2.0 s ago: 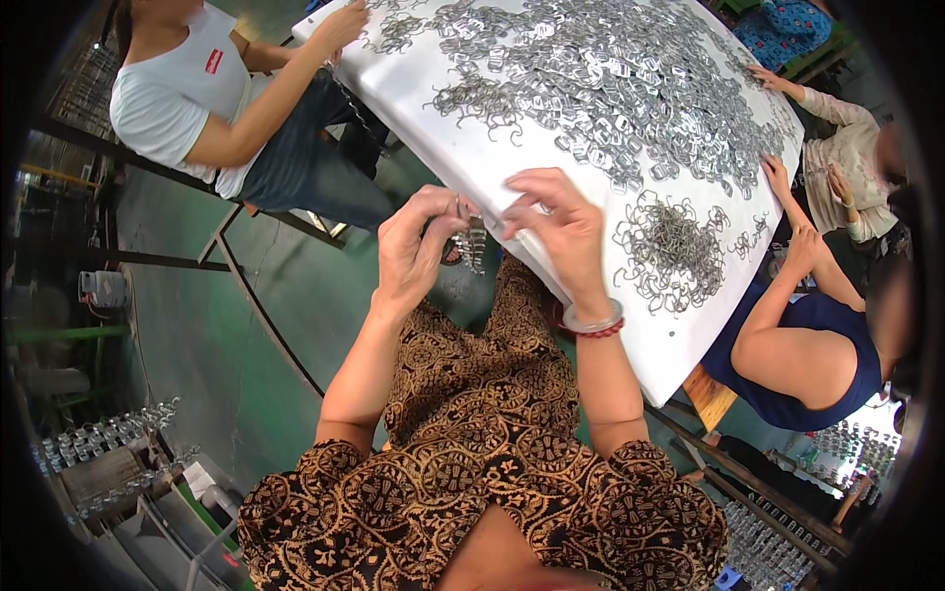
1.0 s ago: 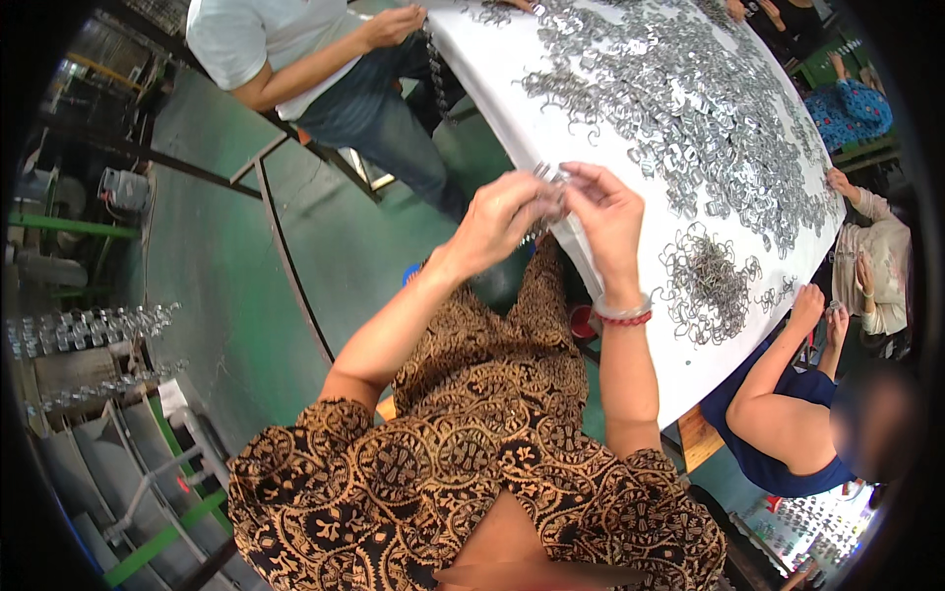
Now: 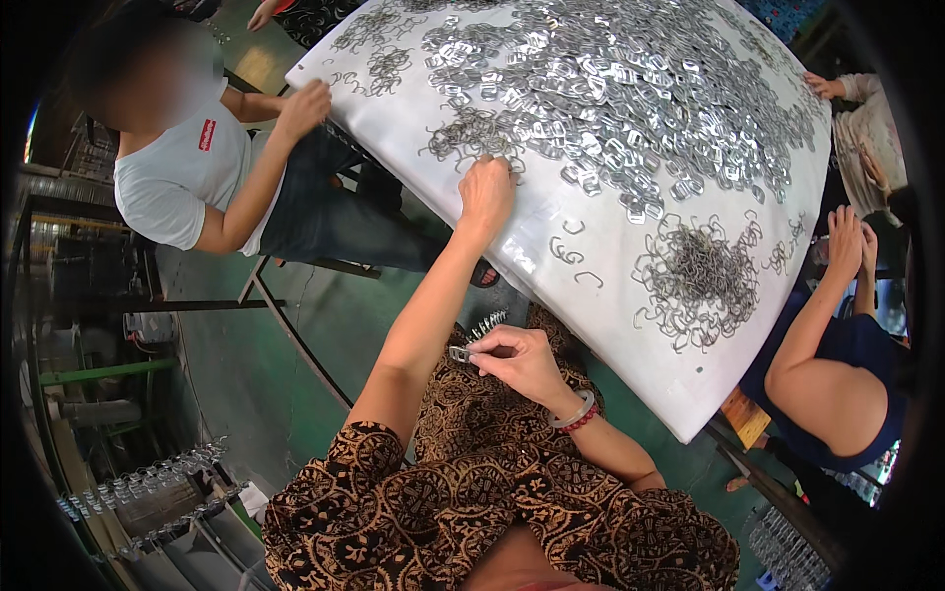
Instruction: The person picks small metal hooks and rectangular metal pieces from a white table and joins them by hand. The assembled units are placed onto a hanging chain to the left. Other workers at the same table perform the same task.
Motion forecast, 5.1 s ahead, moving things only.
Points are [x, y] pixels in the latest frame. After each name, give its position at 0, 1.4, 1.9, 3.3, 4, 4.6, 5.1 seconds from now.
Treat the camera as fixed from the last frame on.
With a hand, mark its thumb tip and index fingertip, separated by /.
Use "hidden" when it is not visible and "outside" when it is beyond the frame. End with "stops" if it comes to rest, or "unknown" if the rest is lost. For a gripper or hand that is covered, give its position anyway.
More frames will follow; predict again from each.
long chain of metal buckles and hooks: [475, 338] [401, 322] [207, 467] hidden [179, 510] stops
left hand: [513, 174]/[504, 174] [293, 319]/[287, 313] [87, 495]/[79, 482] unknown
right hand: [474, 356]/[470, 349] [465, 213]/[445, 171] [449, 159]/[430, 138] [692, 102]/[677, 74] [712, 329]/[712, 308] [625, 209]/[634, 182] [604, 209]/[609, 207]

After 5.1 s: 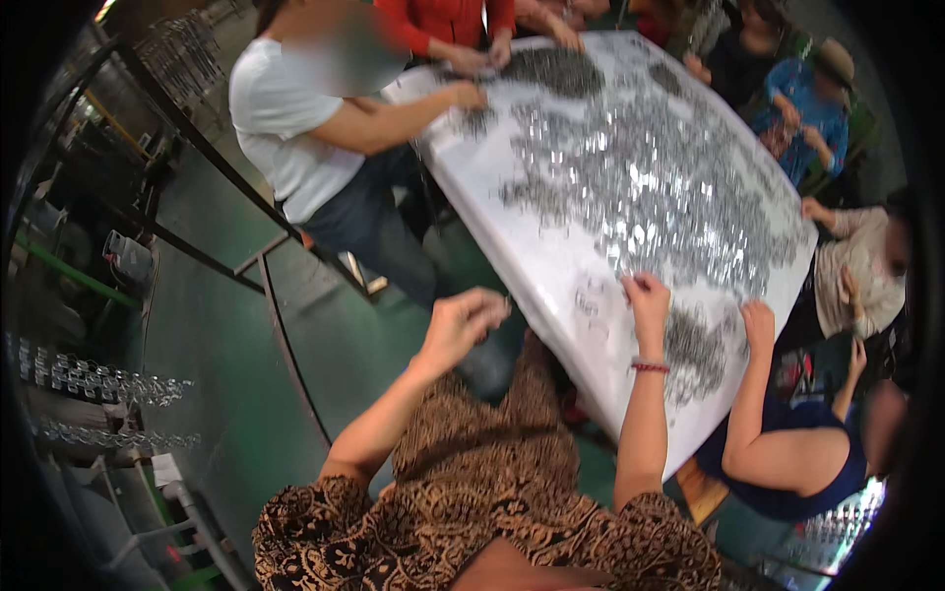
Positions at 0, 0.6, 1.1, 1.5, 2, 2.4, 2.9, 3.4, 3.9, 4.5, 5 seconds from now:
shorter chain of metal buckles and hooks: hidden [560, 321] [559, 325] [557, 331] [564, 334] [543, 335] [520, 351] [525, 349] [522, 339] [530, 339] [543, 350]
rectangular metal buckle: hidden hidden hidden hidden hidden hidden hidden [571, 300] [523, 332] hidden hidden
left hand: [502, 311]/[502, 310] [546, 312]/[550, 311] [550, 311]/[553, 309] [547, 319]/[551, 320] [551, 327]/[554, 328] [535, 328]/[539, 324] [512, 350]/[514, 346] [520, 355]/[521, 349] [517, 356]/[518, 349] [517, 247]/[514, 247] [505, 200]/[504, 191]
right hand: [621, 283]/[624, 283] [556, 330]/[559, 327] [554, 334]/[556, 331] [555, 335]/[558, 331] [556, 340]/[557, 339] [540, 349]/[548, 341] [636, 278]/[648, 274] [578, 302]/[579, 293] [535, 345]/[537, 333] [541, 348]/[543, 341] [553, 360]/[559, 351]

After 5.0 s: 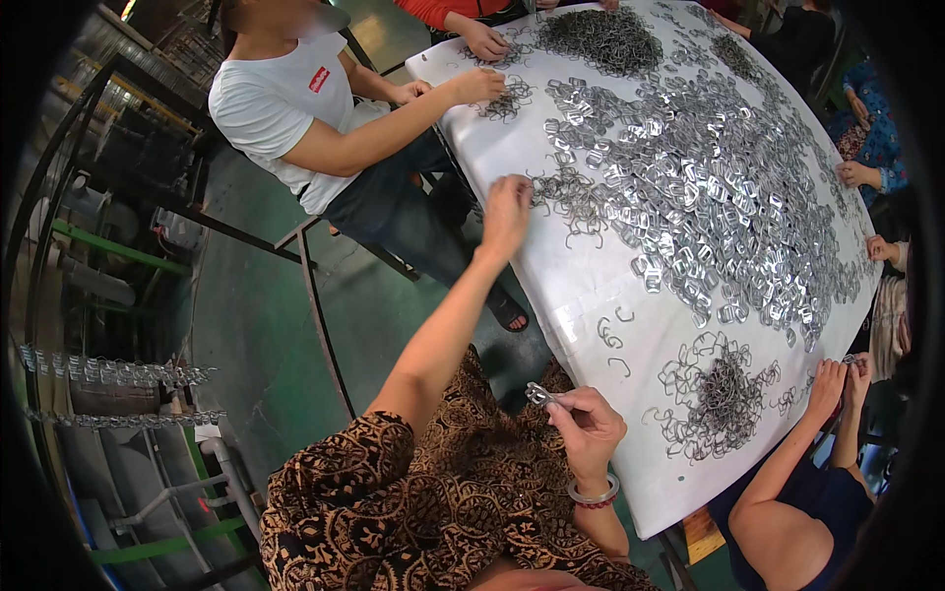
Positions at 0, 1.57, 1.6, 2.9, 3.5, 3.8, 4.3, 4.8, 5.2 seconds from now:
shorter chain of metal buckles and hooks: [539, 394] [535, 405] [537, 402] [533, 379] [536, 377] [529, 371] [539, 371] [528, 385] [527, 377]
rectangular metal buckle: hidden hidden hidden [665, 271] [538, 363] [532, 364] hidden hidden hidden
left hand: [533, 196]/[532, 185] [556, 317]/[559, 309] [552, 333]/[554, 325] [529, 380]/[527, 374] [525, 385]/[528, 379] [514, 369]/[512, 356] [547, 211]/[542, 209] [551, 207]/[548, 203] [542, 294]/[539, 285]
right hand: [549, 407]/[556, 399] [547, 416]/[551, 409] [549, 412]/[553, 405] [660, 285]/[666, 264] [551, 372]/[558, 357] [548, 374]/[551, 362] [553, 376]/[556, 369] [544, 391]/[547, 382] [539, 383]/[542, 374]

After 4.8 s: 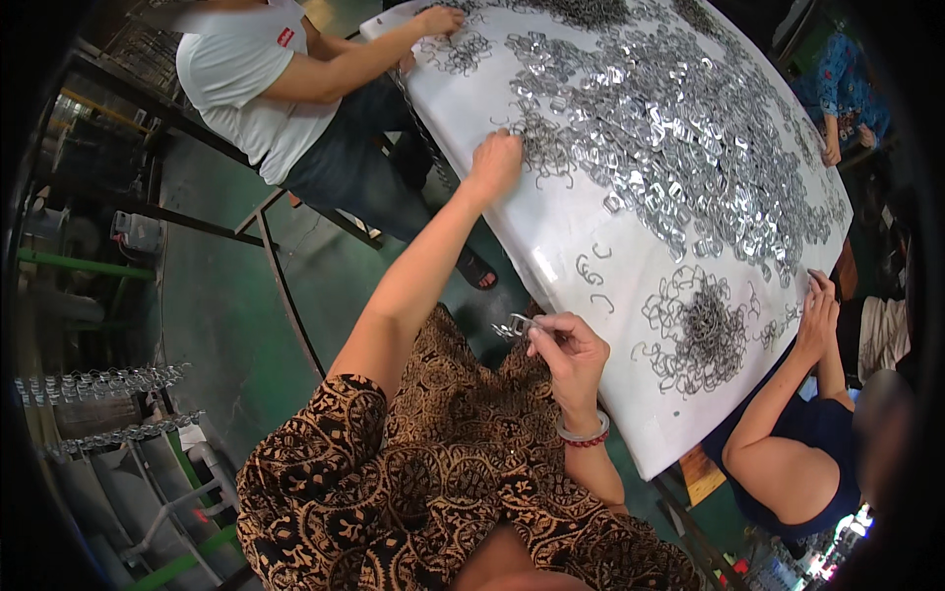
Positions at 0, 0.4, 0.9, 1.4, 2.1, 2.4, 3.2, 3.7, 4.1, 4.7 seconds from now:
shorter chain of metal buckles and hooks: [515, 327] [513, 319] [533, 309] [531, 304] [519, 310] [511, 302] [521, 309] [508, 329] [512, 319] [523, 309]
small wire hook: hidden [534, 217] [536, 293] hidden hidden hidden hidden hidden hidden hidden
rectangular metal buckle: hidden hidden hidden [653, 221] [523, 291] [520, 296] hidden hidden hidden hidden
left hand: [517, 154]/[513, 151] [519, 233]/[515, 225] [530, 312]/[527, 301] [520, 307]/[518, 303] [516, 312]/[513, 304] [503, 304]/[498, 285] [508, 129]/[509, 125] [512, 137]/[510, 133] [518, 178]/[519, 171] [520, 316]/[515, 306]
right hand: [532, 331]/[535, 321] [526, 324]/[528, 314] [534, 320]/[536, 308] [661, 232]/[664, 212] [538, 302]/[541, 291] [535, 306]/[538, 302] [528, 318]/[530, 307] [521, 332]/[521, 322] [527, 328]/[529, 318] [524, 321]/[526, 308]

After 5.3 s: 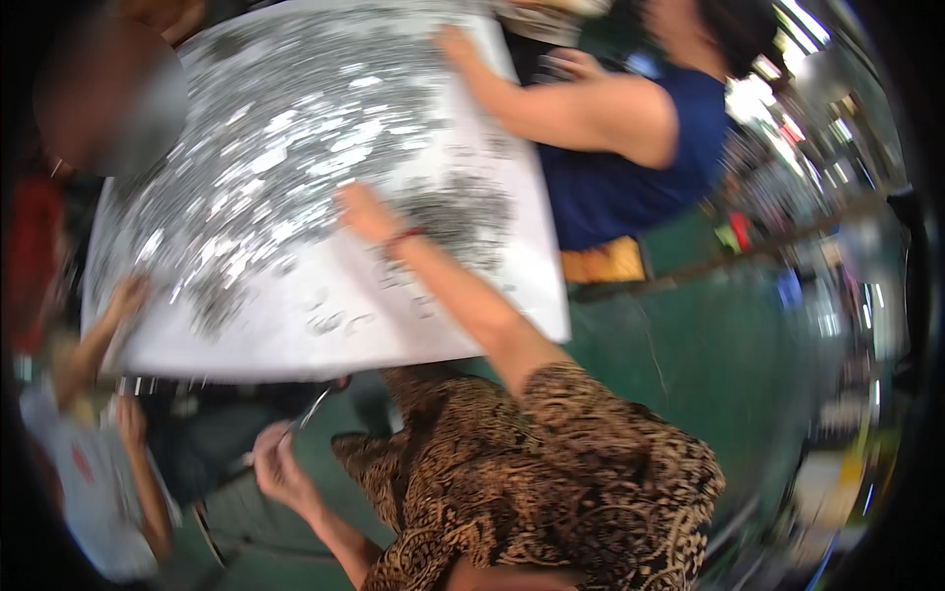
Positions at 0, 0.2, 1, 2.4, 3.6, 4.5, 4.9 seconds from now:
shorter chain of metal buckles and hooks: [306, 414] [299, 432] [330, 444] [330, 429] [332, 436] [312, 391] [326, 425]
left hand: [284, 438]/[283, 435] [264, 443]/[264, 439] [327, 436]/[320, 436] [232, 292]/[229, 290] [224, 294]/[222, 294] [317, 401]/[303, 405] [312, 420]/[307, 415]
right hand: [342, 214]/[340, 206] [324, 219]/[321, 221] [312, 422]/[289, 416] [343, 431]/[330, 432] [346, 429]/[330, 427] [317, 383]/[310, 373] [351, 243]/[348, 244]

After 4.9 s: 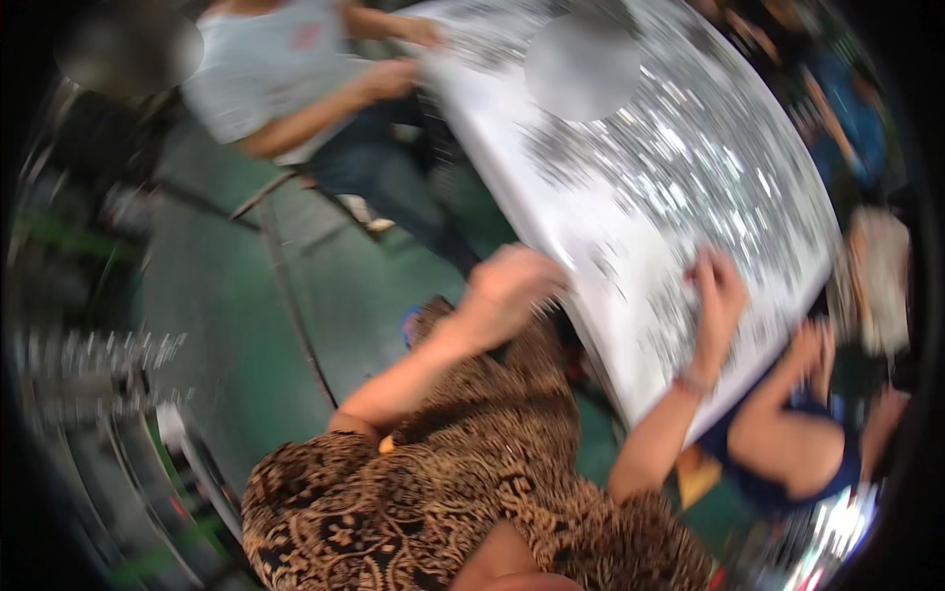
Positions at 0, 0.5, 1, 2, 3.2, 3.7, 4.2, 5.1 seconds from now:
shorter chain of metal buckles and hooks: [549, 303] [533, 293] [539, 294] [529, 293] [528, 305] [552, 292] [546, 293] [533, 283]
rectangular metal buckle: hidden hidden [557, 267] [524, 294] hidden hidden hidden hidden
small wire hook: hidden hidden hidden hidden [548, 226] [560, 271] hidden hidden
left hand: [543, 286]/[555, 282] [527, 294]/[526, 288] [531, 292]/[531, 289] [529, 144]/[519, 140] [540, 243]/[538, 242] [551, 290]/[551, 278] [542, 303]/[539, 294] [530, 302]/[527, 293]
right hand: [695, 264]/[688, 260] [669, 253]/[680, 241] [572, 275]/[569, 258] [536, 303]/[535, 291] [543, 306]/[540, 295] [559, 295]/[559, 279] [634, 217]/[622, 190] [542, 288]/[543, 270]

